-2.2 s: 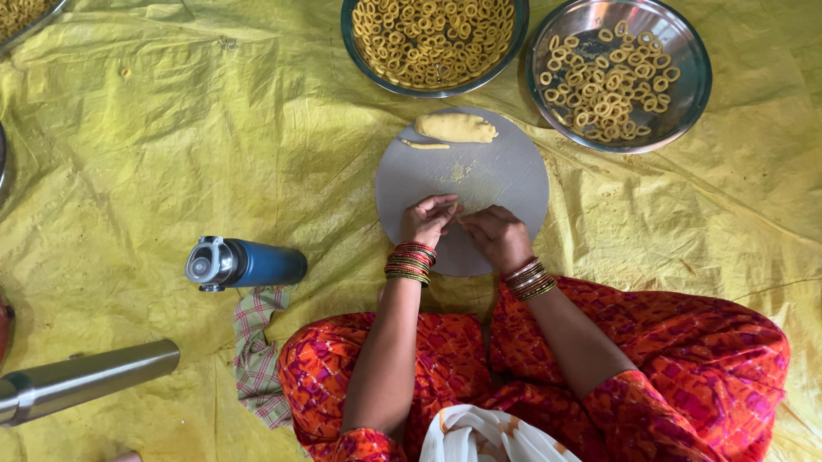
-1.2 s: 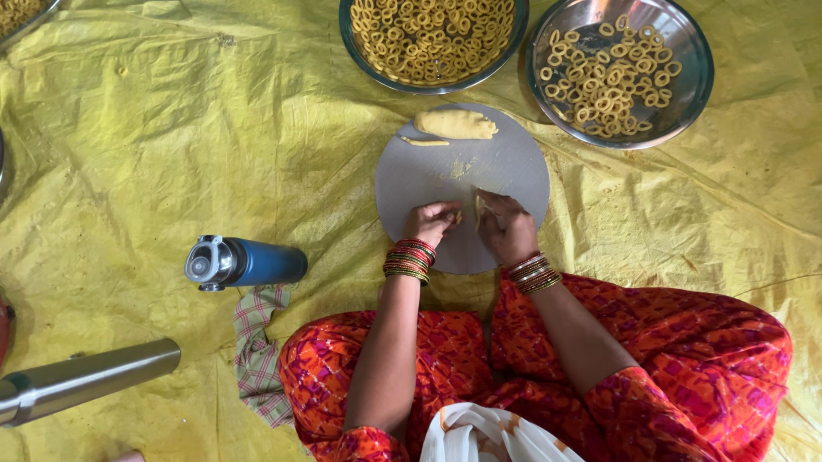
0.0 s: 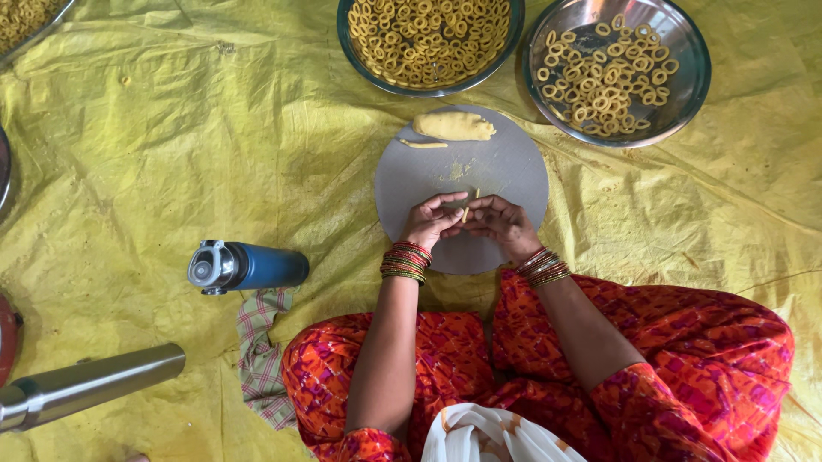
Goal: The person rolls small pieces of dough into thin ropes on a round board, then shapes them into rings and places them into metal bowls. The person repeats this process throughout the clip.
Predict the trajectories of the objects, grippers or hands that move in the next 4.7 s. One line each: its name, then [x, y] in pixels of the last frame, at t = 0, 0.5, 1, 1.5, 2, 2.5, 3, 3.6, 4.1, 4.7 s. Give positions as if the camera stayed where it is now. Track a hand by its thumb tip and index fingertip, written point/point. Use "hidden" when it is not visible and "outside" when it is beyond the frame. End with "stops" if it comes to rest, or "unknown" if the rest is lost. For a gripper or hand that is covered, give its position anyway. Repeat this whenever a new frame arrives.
small dough piece shaped into a ring: [465, 214] [510, 173] [652, 116] stops
short dough strand shaped into a ring: [478, 195] [478, 195] [479, 204] [468, 223] [470, 208] [467, 203] [458, 208] stops
left hand: [460, 213]/[464, 197] [448, 209]/[450, 204] [446, 211]/[448, 205] [448, 230]/[461, 211] [463, 229]/[465, 221] [457, 216]/[456, 210] [453, 206]/[455, 196] [459, 213]/[462, 202] [463, 220]/[465, 206] [459, 218]/[458, 208]
right hand: [483, 214]/[471, 207] [544, 173]/[531, 167] [473, 227]/[486, 219] [479, 221]/[472, 220] [495, 209]/[484, 199] [491, 209]/[485, 206] [471, 224]/[468, 214] [468, 223]/[466, 216] [470, 220]/[470, 212] [490, 208]/[480, 205]

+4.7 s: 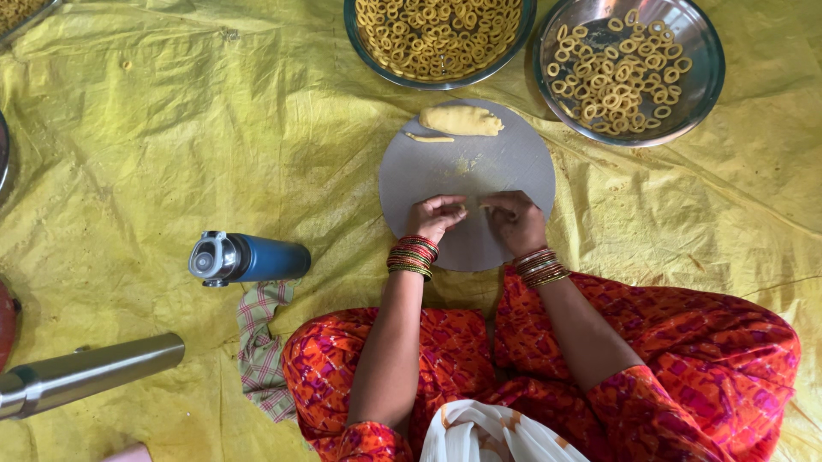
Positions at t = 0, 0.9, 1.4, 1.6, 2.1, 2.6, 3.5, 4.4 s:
right hand: [496, 203]/[485, 199] [479, 220]/[479, 200] [484, 217]/[478, 202] [488, 210]/[480, 200] [486, 206]/[488, 201] [476, 217]/[478, 206] [487, 217]/[482, 200] [491, 210]/[484, 201]

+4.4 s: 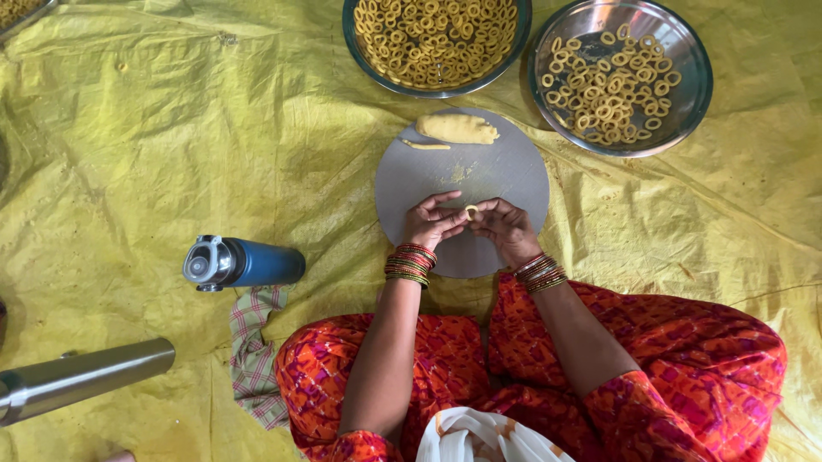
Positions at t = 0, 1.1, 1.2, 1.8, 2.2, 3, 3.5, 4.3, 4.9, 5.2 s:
thin dough rope: [426, 146] [426, 146] [426, 146] [446, 150] [498, 213] [481, 219] [479, 208] [486, 216] [496, 183] [487, 205]
left hand: [462, 214]/[459, 194] [443, 187]/[444, 184] [437, 184]/[438, 179] [420, 182]/[407, 167] [404, 172]/[385, 153] [417, 199]/[417, 190] stops
right hand: [485, 217]/[478, 208] [615, 103]/[618, 72] [567, 112]/[563, 99] [458, 153]/[460, 145] [509, 234]/[505, 217] [451, 251]/[491, 210] [447, 239]/[488, 200] [510, 220]/[509, 212] [460, 197]/[498, 152] [443, 242]/[477, 194]

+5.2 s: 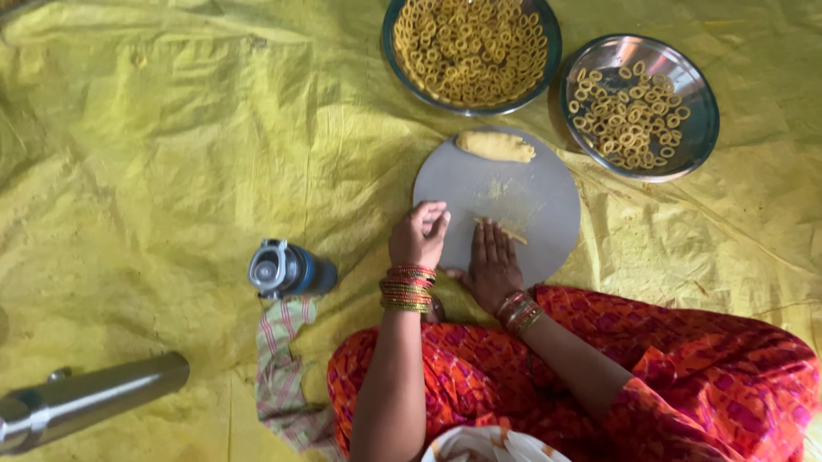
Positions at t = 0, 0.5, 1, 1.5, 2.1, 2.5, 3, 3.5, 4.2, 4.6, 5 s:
thin dough rope: [501, 230] [496, 235] [512, 202] [518, 201] [524, 200] [510, 217] [509, 222] [511, 218] [515, 219] [518, 219] [512, 214]
right hand: [451, 265]/[484, 220] [442, 274]/[472, 226] [483, 203]/[528, 172] [496, 193]/[540, 165] [508, 197]/[549, 170] [486, 251]/[522, 217] [482, 257]/[520, 223] [484, 255]/[526, 223] [494, 254]/[532, 223] [493, 256]/[532, 223] [476, 217]/[515, 185]

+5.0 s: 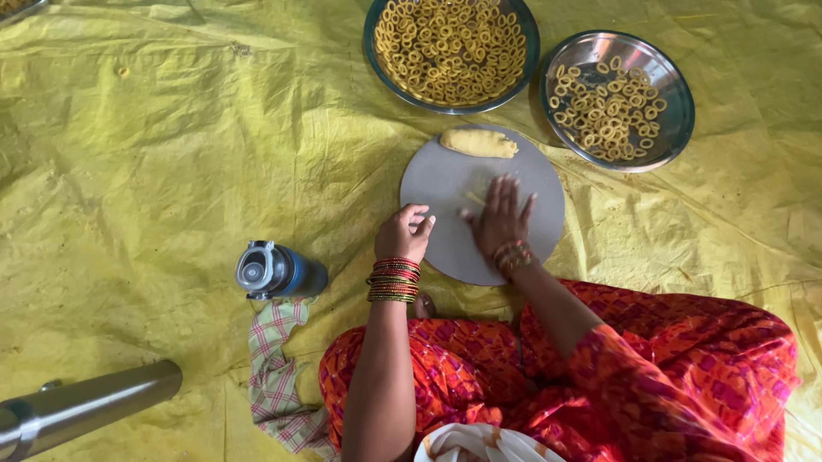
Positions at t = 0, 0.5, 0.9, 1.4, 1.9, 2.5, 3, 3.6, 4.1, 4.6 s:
thin dough rope: [495, 208] [489, 210] [480, 236] [482, 237] [485, 231] [488, 206] [487, 216] [484, 229] [481, 239] [482, 226]
right hand: [460, 212]/[497, 179] [453, 215]/[489, 182] [433, 269]/[463, 227] [437, 273]/[463, 230] [525, 235]/[523, 230] [437, 223]/[460, 177] [441, 244]/[455, 197] [443, 259]/[464, 210] [436, 282]/[452, 232] [445, 260]/[473, 216]

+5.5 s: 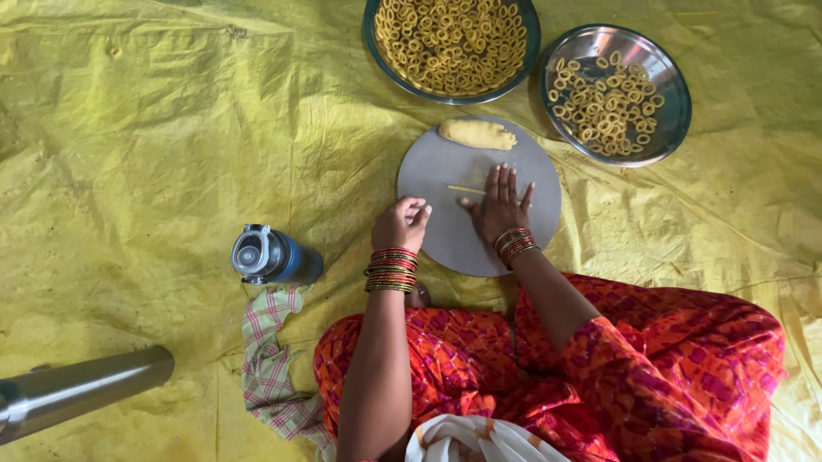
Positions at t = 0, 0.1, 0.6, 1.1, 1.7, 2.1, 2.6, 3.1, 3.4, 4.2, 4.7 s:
thin dough rope: [491, 194] [492, 200] [494, 190] [487, 207] [479, 230] [473, 228] [478, 217] [478, 199] [467, 243] [485, 203] [482, 204]
left hand: [430, 206]/[422, 204] [429, 205]/[422, 203] [428, 205]/[421, 203] [430, 203]/[423, 201] [416, 190]/[401, 180] [416, 188]/[403, 179] [416, 190]/[406, 185] [413, 192]/[403, 187] stops
right hand: [461, 198]/[496, 167] [458, 214]/[493, 181] [465, 194]/[504, 163] [446, 221]/[475, 181] [426, 249]/[438, 202] [422, 261]/[430, 215] [422, 250]/[435, 205] [428, 207]/[454, 169] [435, 264]/[460, 220] [467, 196]/[502, 162] [463, 226]/[493, 188]

